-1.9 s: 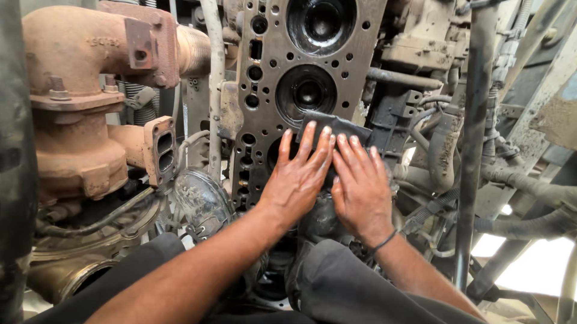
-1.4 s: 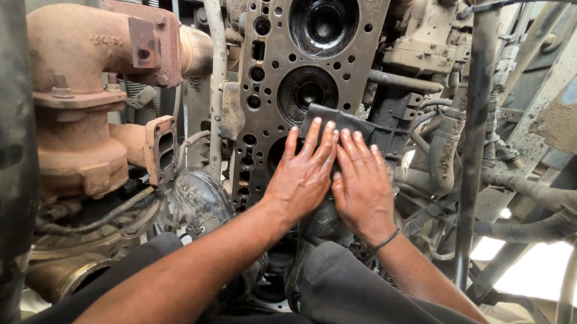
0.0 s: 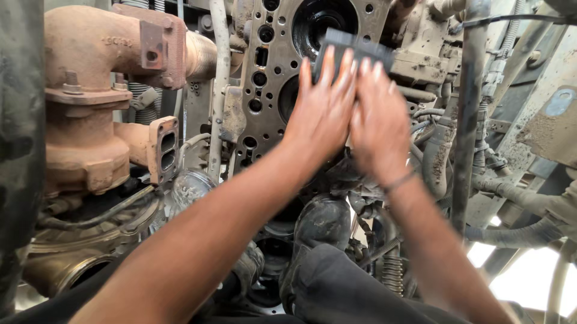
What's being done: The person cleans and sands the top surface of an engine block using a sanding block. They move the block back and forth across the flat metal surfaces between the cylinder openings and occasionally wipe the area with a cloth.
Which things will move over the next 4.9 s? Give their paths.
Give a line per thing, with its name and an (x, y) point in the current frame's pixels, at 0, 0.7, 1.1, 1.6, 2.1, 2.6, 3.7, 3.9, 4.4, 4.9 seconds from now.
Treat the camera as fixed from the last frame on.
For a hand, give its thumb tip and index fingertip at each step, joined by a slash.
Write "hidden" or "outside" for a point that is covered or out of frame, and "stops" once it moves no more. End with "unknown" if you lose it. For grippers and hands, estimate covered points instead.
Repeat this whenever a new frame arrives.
dark grey sandpaper-wrapped sanding block: (355, 56) (347, 110) (354, 90) (352, 83) (351, 71) (341, 104) (272, 130) (295, 131) (247, 150) (238, 160)
left hand: (350, 107)/(355, 65) (337, 157)/(343, 119) (345, 134)/(355, 92) (333, 124)/(352, 81) (335, 123)/(349, 83) (319, 152)/(336, 116) (264, 170)/(270, 137) (296, 178)/(291, 141) (251, 190)/(246, 152) (244, 198)/(237, 159)
right hand: (358, 104)/(363, 68) (341, 159)/(348, 122) (351, 138)/(362, 97) (352, 130)/(357, 88) (351, 132)/(353, 92) (347, 158)/(340, 123) (283, 183)/(277, 145) (304, 180)/(300, 146) (255, 196)/(250, 158) (250, 205)/(242, 166)

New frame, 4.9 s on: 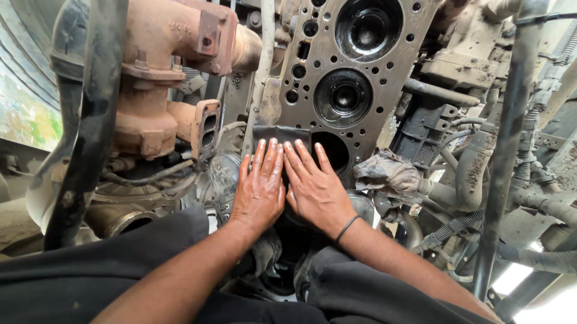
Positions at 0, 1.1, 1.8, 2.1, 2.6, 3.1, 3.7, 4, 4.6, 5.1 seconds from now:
dark grey sandpaper-wrapped sanding block: (281, 144) (277, 153) (289, 90) (285, 151) (284, 149) (285, 155) (354, 118) (384, 112) (403, 62) (417, 39)
left hand: (281, 181)/(280, 143) (272, 191)/(277, 153) (289, 140)/(284, 99) (284, 194)/(282, 156) (288, 192)/(282, 149) (288, 197)/(282, 154) (346, 171)/(349, 130) (365, 162)/(385, 123) (389, 121)/(395, 83) (402, 95)/(410, 55)
right hand: (288, 188)/(286, 149) (290, 194)/(281, 157) (298, 145)/(295, 106) (292, 199)/(288, 160) (290, 195)/(289, 155) (293, 202)/(290, 163) (366, 169)/(361, 136) (392, 156)/(390, 126) (400, 117)/(407, 89) (405, 92)/(418, 62)

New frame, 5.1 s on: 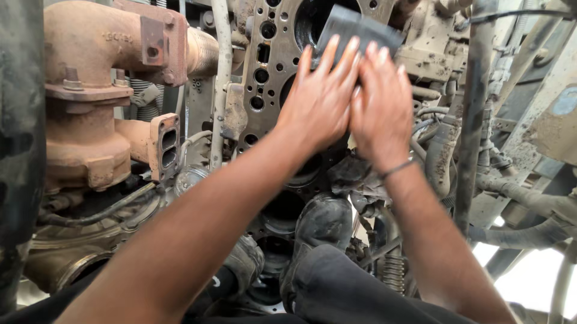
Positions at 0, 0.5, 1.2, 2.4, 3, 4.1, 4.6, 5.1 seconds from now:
dark grey sandpaper-wrapped sanding block: (362, 36) (368, 22) (370, 13) (356, 65) (356, 63) (367, 22) stops
left hand: (354, 94)/(357, 53) (362, 81)/(367, 37) (365, 69)/(370, 24) (347, 125)/(358, 79) (349, 120)/(358, 79) (359, 80)/(367, 39) (359, 83)/(366, 41) (356, 87)/(366, 44)
right hand: (357, 90)/(366, 59) (362, 79)/(372, 44) (364, 65)/(371, 31) (350, 123)/(360, 84) (354, 118)/(362, 82) (364, 82)/(373, 44) (363, 78)/(370, 42) (359, 78)/(370, 42)

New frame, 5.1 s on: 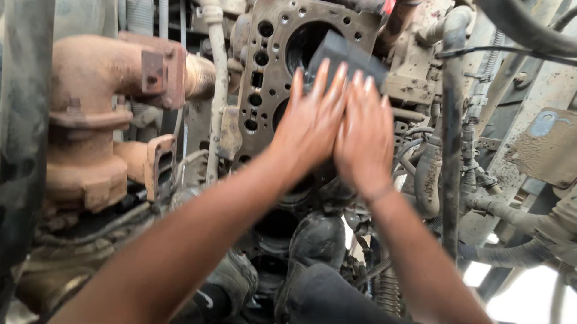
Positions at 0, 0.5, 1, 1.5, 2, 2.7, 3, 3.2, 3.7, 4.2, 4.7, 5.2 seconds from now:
dark grey sandpaper-wrapped sanding block: (348, 62) (353, 53) (355, 46) (353, 39) (359, 36) (347, 46) (325, 31) (356, 40) (326, 36) (305, 32) (293, 32) (313, 37)
left hand: (340, 119)/(348, 80) (342, 96)/(347, 59) (343, 86)/(348, 39) (350, 76)/(351, 27) (349, 77)/(351, 28) (262, 68)/(238, 21) (265, 67)/(245, 21) (264, 71)/(245, 21) (262, 72)/(247, 21) (264, 76)/(247, 25) stops
right hand: (342, 112)/(351, 79) (347, 97)/(358, 68) (336, 58)/(346, 29) (325, 44)/(342, 14) (331, 42)/(342, 18) (305, 62)/(338, 26) (278, 56)/(310, 13) (300, 47)/(334, 13) (269, 49)/(308, 10) (258, 59)/(292, 23) (255, 55)/(278, 13) (267, 54)/(296, 16)

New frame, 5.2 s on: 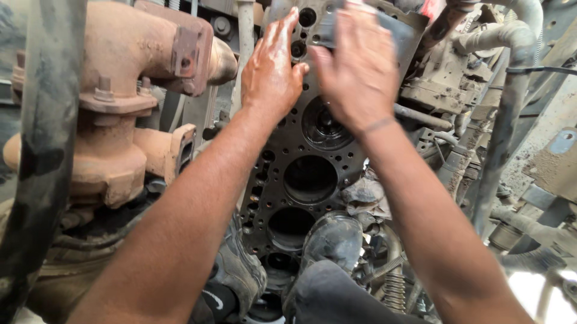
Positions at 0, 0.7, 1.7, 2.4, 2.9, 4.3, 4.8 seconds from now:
dark grey sandpaper-wrapped sanding block: (368, 31) (390, 32) (383, 23) outside (326, 30) (301, 87) (283, 136)
left hand: (302, 67)/(294, 9) (299, 64)/(290, 7) (302, 62)/(286, 3) (294, 68)/(283, 28) (274, 37)/(279, 22) (256, 24)/(273, 21) (263, 17)/(274, 18)
right hand: (315, 44)/(350, 5) (330, 42)/outside (327, 41)/(357, 1) (309, 31)/outside (284, 73)/(291, 17) (285, 127)/(281, 80) (277, 192)/(262, 148)

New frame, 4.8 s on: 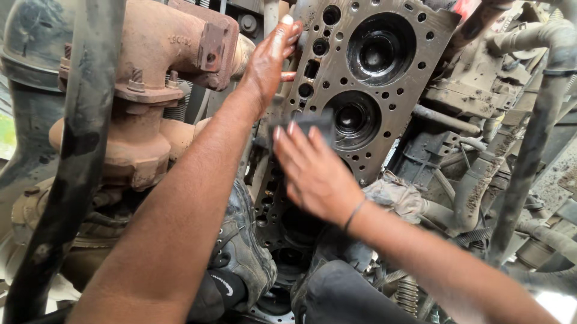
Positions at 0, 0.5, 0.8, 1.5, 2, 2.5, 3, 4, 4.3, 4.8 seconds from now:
dark grey sandpaper-wrapped sanding block: (301, 131) (342, 59) (422, 119) (375, 124) (343, 128) (348, 95) (343, 113) (337, 96) (343, 108) (354, 91)
left hand: (290, 14)/(300, 15) (297, 54)/(306, 25) (376, 110)/(381, 90) (378, 92)/(381, 69) (314, 69)/(310, 38) (313, 72)/(307, 42) (313, 74)/(308, 43) (313, 70)/(310, 42) (313, 62)/(309, 41) (416, 118)/(410, 114)
right hand: (292, 185)/(281, 141) (299, 160)/(303, 121) (382, 154)/(392, 118) (350, 222)/(337, 208) (315, 176)/(304, 166) (323, 124)/(317, 109) (322, 146)/(305, 134) (321, 144)/(309, 127) (342, 178)/(342, 164) (404, 229)/(411, 204)

